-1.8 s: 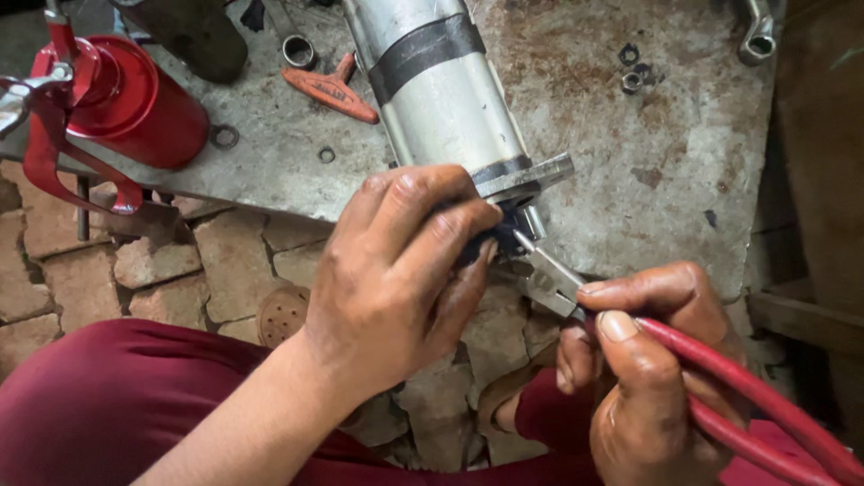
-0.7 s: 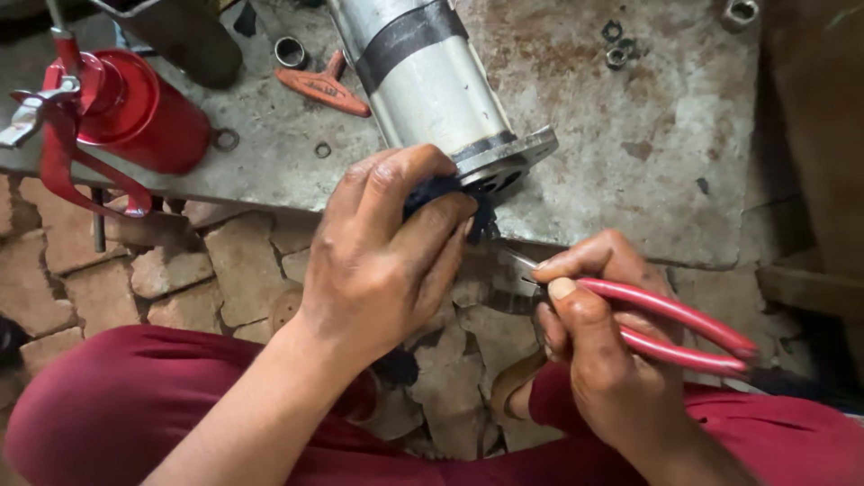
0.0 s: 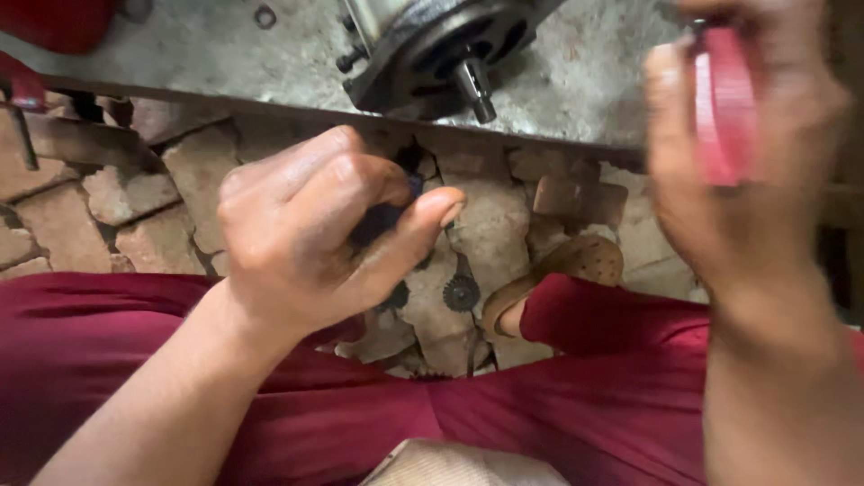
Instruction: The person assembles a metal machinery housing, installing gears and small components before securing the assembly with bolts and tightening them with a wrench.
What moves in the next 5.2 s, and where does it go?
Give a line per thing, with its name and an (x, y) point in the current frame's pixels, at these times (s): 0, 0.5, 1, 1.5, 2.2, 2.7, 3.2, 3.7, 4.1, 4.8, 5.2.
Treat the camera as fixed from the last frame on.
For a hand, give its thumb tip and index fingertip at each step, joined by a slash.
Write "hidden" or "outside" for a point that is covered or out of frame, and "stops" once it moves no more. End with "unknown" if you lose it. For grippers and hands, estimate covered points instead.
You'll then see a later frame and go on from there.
red-handled circlip pliers: (722, 88) (627, 58) stops
dark blue rag: (385, 216) (319, 222) (155, 215) (65, 180) (333, 333) (410, 196) (410, 171) (392, 157) (314, 139) (336, 137) (318, 151)
steel gear: (462, 292) (462, 292) (462, 288) (451, 273) (372, 255) (476, 134) (456, 110) (457, 84) (464, 84) stops
left hand: (438, 184)/(383, 193) (393, 166)/(342, 185) (222, 149)/(192, 177) (82, 94)/(89, 140) (384, 260)/(440, 207) (455, 200)/(438, 140) (447, 176)/(425, 108) (442, 147)/(400, 116) (386, 103)/(336, 87) (388, 115)/(349, 91) (366, 121)/(337, 109)
right hand: (692, 75)/(683, 58) (636, 149)/(612, 125) (473, 315)/(465, 283) (456, 293)/(464, 257) (435, 267)/(508, 184) (468, 204)/(560, 119) (459, 160)/(509, 87) (452, 143)/(496, 44) (557, 79)/(572, 59) outside outside

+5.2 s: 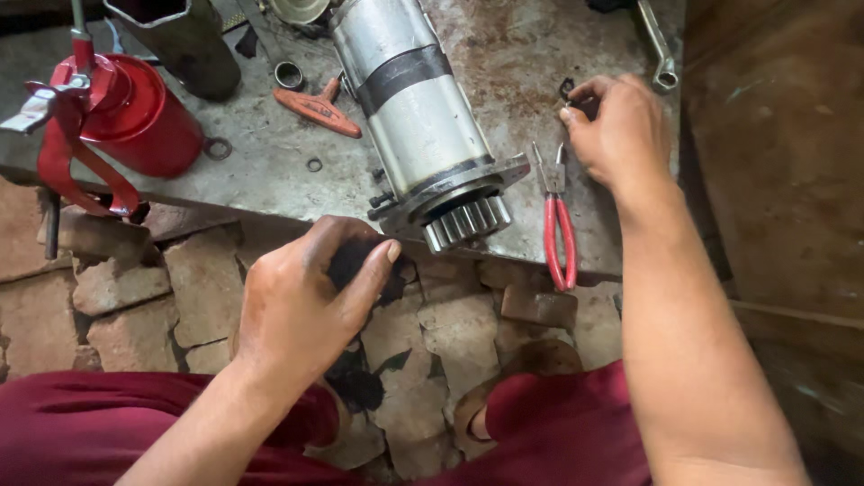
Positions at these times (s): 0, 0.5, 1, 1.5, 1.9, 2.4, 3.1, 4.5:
dark blue rag: (358, 266) (336, 209) (485, 188) (435, 159) (434, 172) (408, 188) (420, 201) (337, 183)
steel hex nut: (572, 108) (579, 73) (527, 125) (455, 197) (502, 162) (441, 198) (446, 223) hidden
left hand: (394, 248)/(371, 238) (291, 188)/(298, 150) (510, 222)/(520, 163) (416, 154)/(423, 117) (423, 179)/(423, 125) (389, 158)/(414, 136) (394, 178)/(423, 154) (324, 160)/(319, 144)
right hand: (564, 115)/(580, 97) (595, 67)/(593, 51) (519, 178)/(517, 156) (449, 223)/(464, 160) (496, 188)/(504, 157) (449, 216)/(469, 189) (451, 226)/(475, 208) (556, 97)/(573, 90)

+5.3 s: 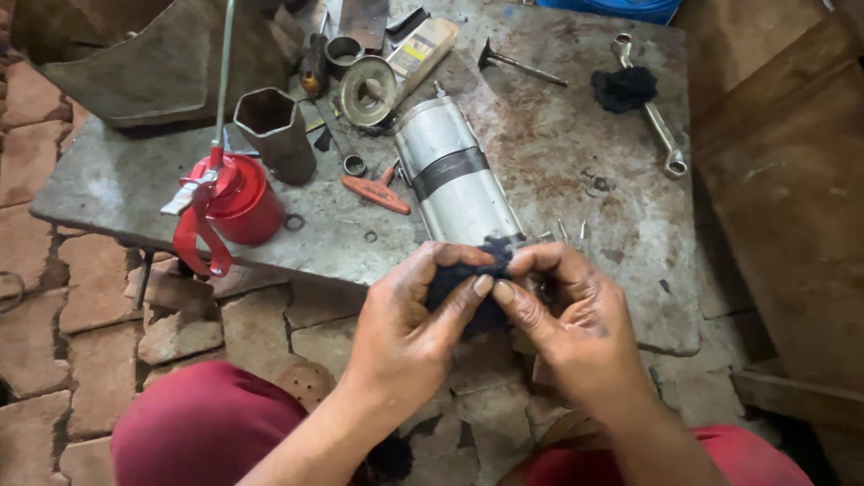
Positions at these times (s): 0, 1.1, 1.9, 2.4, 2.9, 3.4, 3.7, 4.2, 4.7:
dark blue rag: (473, 286) (455, 287) (472, 305) (460, 301) (460, 260) (467, 289) (469, 302) (427, 266) (424, 293)
black lock washer: hidden (511, 265) (496, 265) (500, 258) (515, 260) (492, 268) (493, 256) (557, 238) (525, 311)
left hand: (483, 285)/(484, 268) (440, 223)/(455, 251) (491, 279)/(487, 272) (480, 264)/(481, 272) (457, 244)/(454, 226) (473, 269)/(476, 256) (482, 270)/(485, 277) (428, 245)/(427, 227) (449, 290)/(448, 264)
right hand: (502, 293)/(509, 274) (512, 282)/(517, 285) (512, 283)/(513, 262) (511, 273)/(522, 263) (523, 282)/(524, 265) (495, 285)/(510, 258) (507, 281)/(511, 263) (557, 254)/(562, 242) (538, 321)/(535, 317)

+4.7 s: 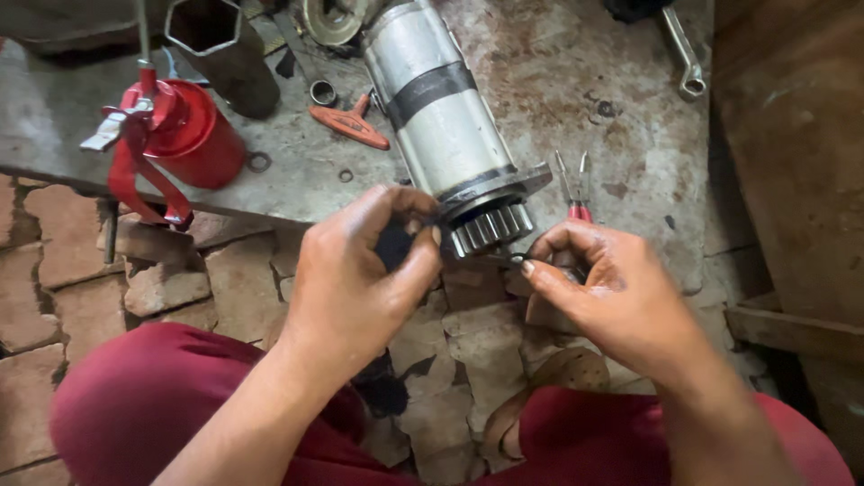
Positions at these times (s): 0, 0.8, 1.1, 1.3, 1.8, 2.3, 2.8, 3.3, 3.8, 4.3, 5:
black lock washer: (518, 259) (500, 249) (501, 251) (495, 250) hidden hidden hidden hidden hidden hidden hidden
right hand: (531, 271)/(529, 267) (500, 266)/(515, 258) (502, 269)/(517, 260) (495, 261)/(509, 258) (497, 259)/(522, 242) (494, 255)/(519, 245) (500, 254)/(525, 242) (504, 255)/(527, 241) (503, 257)/(526, 242) (508, 254)/(530, 241) (502, 250)/(526, 238)

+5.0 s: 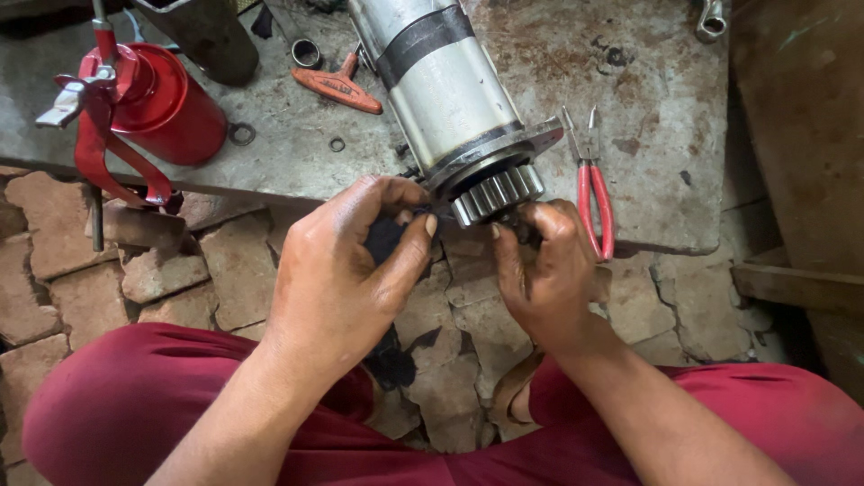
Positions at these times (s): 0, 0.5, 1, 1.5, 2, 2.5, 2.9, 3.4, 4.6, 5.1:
dark blue rag: (385, 239) (386, 241) (388, 243) (390, 247) (400, 237) (438, 227) (445, 234) (441, 230) (436, 234) (453, 209)
steel gear: (497, 194) (497, 194) (497, 194) (497, 194) (497, 194) (497, 194) (497, 194) (497, 194) (505, 212) (519, 192)
steel hex nut: (513, 221) (511, 221) (513, 223) (512, 225) (510, 222) (509, 223) (507, 223) (508, 221) (528, 219) (542, 200)
silver pump housing: (439, 77) (439, 77) (439, 77) (439, 77) (439, 77) (439, 77) (439, 77) (439, 77) (472, 131) (494, 130)
left hand: (428, 227)/(416, 201) (426, 228)/(412, 203) (428, 238)/(413, 206) (431, 238)/(416, 209) (437, 236)/(410, 201) (478, 240)/(423, 114) (482, 230)/(432, 128) (485, 230)/(425, 140) (470, 237)/(458, 165) (484, 214)/(495, 140)
right hand: (502, 223)/(528, 210) (502, 225)/(527, 211) (503, 228)/(529, 213) (499, 232)/(530, 216) (498, 229)/(530, 216) (503, 228)/(523, 215) (505, 228)/(521, 213) (505, 227)/(524, 209) (520, 220)/(540, 210) (532, 208)/(557, 197)

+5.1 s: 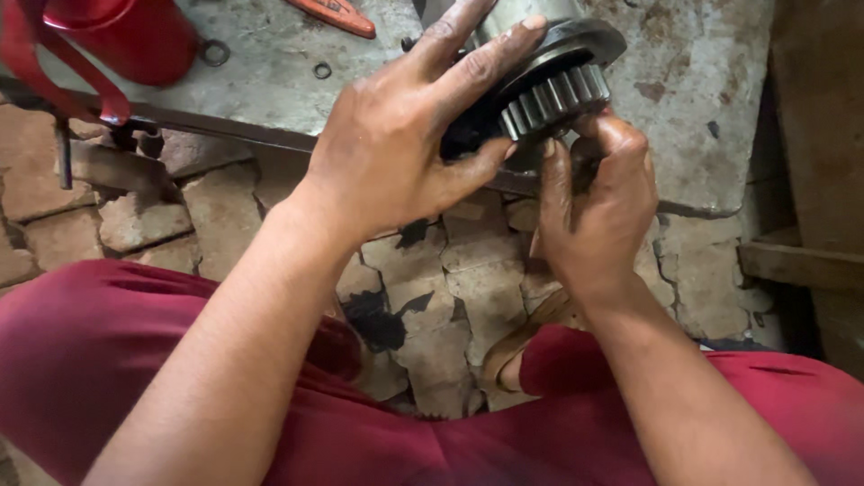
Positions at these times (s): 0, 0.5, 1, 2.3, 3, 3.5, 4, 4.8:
dark blue rag: (466, 132) (472, 123) (481, 121) hidden (513, 144) stops
steel gear: (555, 103) (559, 97) (561, 95) (568, 92) stops
steel hex nut: (568, 138) (572, 137) (577, 140) hidden (587, 161) (587, 154) (587, 151) (575, 140)
silver pump housing: (527, 27) (541, 26) (551, 35) (549, 17) outside outside outside outside
left hand: (501, 145)/(530, 32) (506, 137)/(549, 6) (509, 142)/(548, 2) (534, 144)/(526, 18) (548, 142)/(530, 27) (546, 138)/(535, 24) (544, 141)/(534, 28) (547, 138)/(538, 21)
right hand: (555, 148)/(587, 133) (562, 140)/(591, 129) (570, 139)/(592, 134) (605, 163)/(633, 120) (615, 181)/(617, 151) (596, 172)/(604, 147) (591, 162)/(616, 147) (573, 157)/(595, 143)

